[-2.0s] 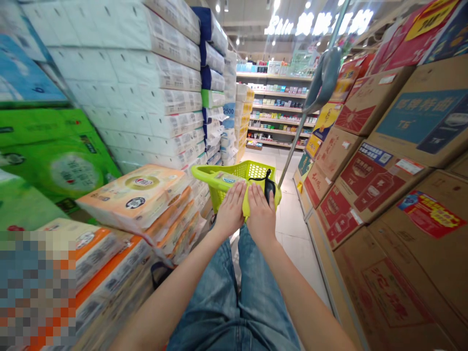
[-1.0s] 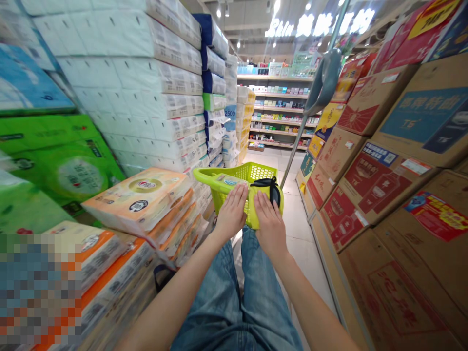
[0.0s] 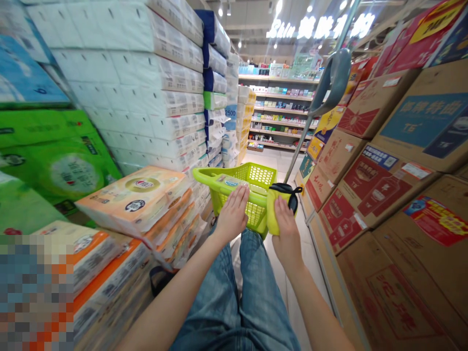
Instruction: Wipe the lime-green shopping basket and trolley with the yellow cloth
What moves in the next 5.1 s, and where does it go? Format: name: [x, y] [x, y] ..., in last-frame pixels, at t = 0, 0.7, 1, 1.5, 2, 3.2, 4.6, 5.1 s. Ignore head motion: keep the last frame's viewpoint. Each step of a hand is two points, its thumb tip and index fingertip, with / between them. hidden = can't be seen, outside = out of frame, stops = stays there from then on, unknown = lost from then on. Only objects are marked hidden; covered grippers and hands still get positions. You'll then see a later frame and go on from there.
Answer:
yellow cloth with black trim: [280, 205] [268, 207] [280, 204] [264, 205] [266, 201] [275, 208] [260, 201] [282, 202]
right hand: [281, 230]/[275, 200] [269, 229]/[260, 201] [280, 228]/[277, 198] [267, 229]/[256, 202] [264, 221]/[254, 196] [275, 229]/[267, 202] [254, 223]/[246, 195] [280, 223]/[277, 194]

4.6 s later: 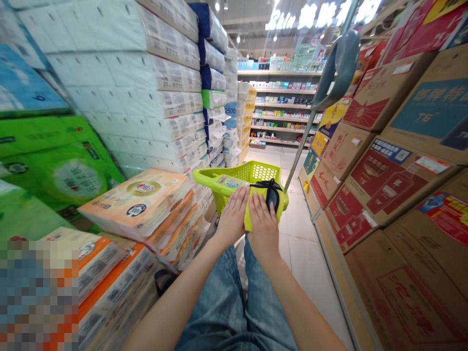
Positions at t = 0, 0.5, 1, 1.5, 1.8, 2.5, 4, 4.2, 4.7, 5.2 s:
yellow cloth with black trim: [263, 202] [286, 203] [267, 204] [275, 205] [263, 200] [261, 203] [287, 205] [268, 204] [288, 202] [262, 198]
right hand: [257, 225]/[248, 196] [285, 224]/[281, 195] [266, 229]/[255, 201] [271, 225]/[265, 198] [259, 220]/[251, 195] [258, 224]/[248, 198] [284, 229]/[286, 198] [263, 226]/[256, 199] [289, 227]/[284, 196] [257, 217]/[250, 192]

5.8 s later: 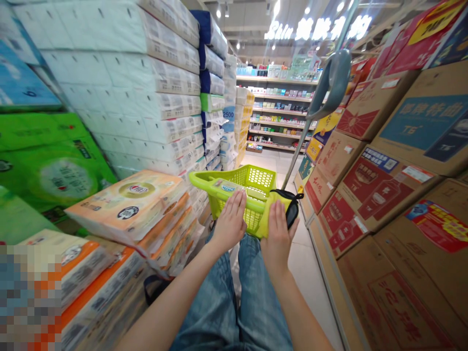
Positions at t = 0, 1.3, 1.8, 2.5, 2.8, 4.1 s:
yellow cloth with black trim: [278, 210] [263, 209] [272, 213] [284, 206] [265, 207] [268, 212]
right hand: [272, 230]/[272, 201] [264, 233]/[252, 204] [265, 232]/[268, 204] [284, 229]/[284, 198] [259, 229]/[254, 201] [267, 239]/[258, 209]

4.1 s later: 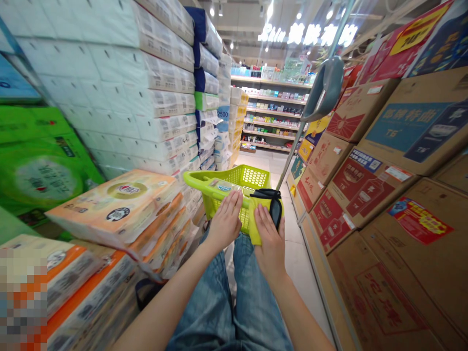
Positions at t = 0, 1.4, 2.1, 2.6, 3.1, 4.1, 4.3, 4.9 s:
yellow cloth with black trim: [264, 212] [258, 208] [275, 208] [267, 213] [253, 204] [253, 202] [267, 211] [254, 203]
right hand: [263, 238]/[254, 208] [251, 228]/[245, 202] [274, 229]/[270, 201] [267, 233]/[259, 207] [248, 224]/[241, 199] [248, 222]/[240, 198] [268, 234]/[257, 207] [251, 226]/[242, 201]

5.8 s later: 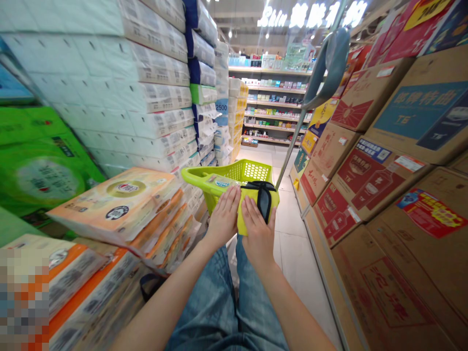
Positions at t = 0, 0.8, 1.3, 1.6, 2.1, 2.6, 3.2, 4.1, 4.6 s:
yellow cloth with black trim: [254, 204] [254, 203] [267, 206] [253, 203] [271, 205] [267, 209] [261, 206] [262, 205] [275, 207]
right hand: [252, 228]/[240, 201] [251, 228]/[241, 199] [263, 226]/[258, 198] [250, 227]/[240, 201] [267, 225]/[264, 198] [268, 234]/[256, 208] [255, 228]/[249, 201] [255, 226]/[250, 200] [275, 232]/[269, 203]

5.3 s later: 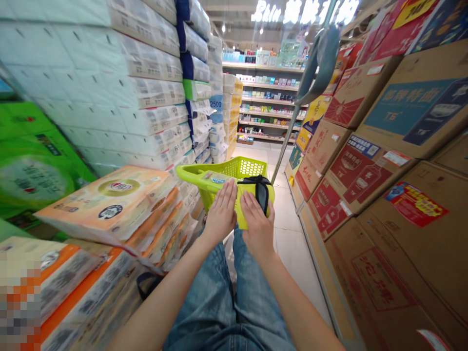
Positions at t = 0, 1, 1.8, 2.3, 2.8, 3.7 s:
yellow cloth with black trim: [251, 198] [273, 201] [266, 204] [247, 199] [271, 199] [273, 199]
right hand: [251, 222]/[239, 197] [276, 224]/[270, 197] [267, 228]/[259, 202] [242, 222]/[235, 196] [271, 223]/[271, 196] [272, 225]/[272, 195]

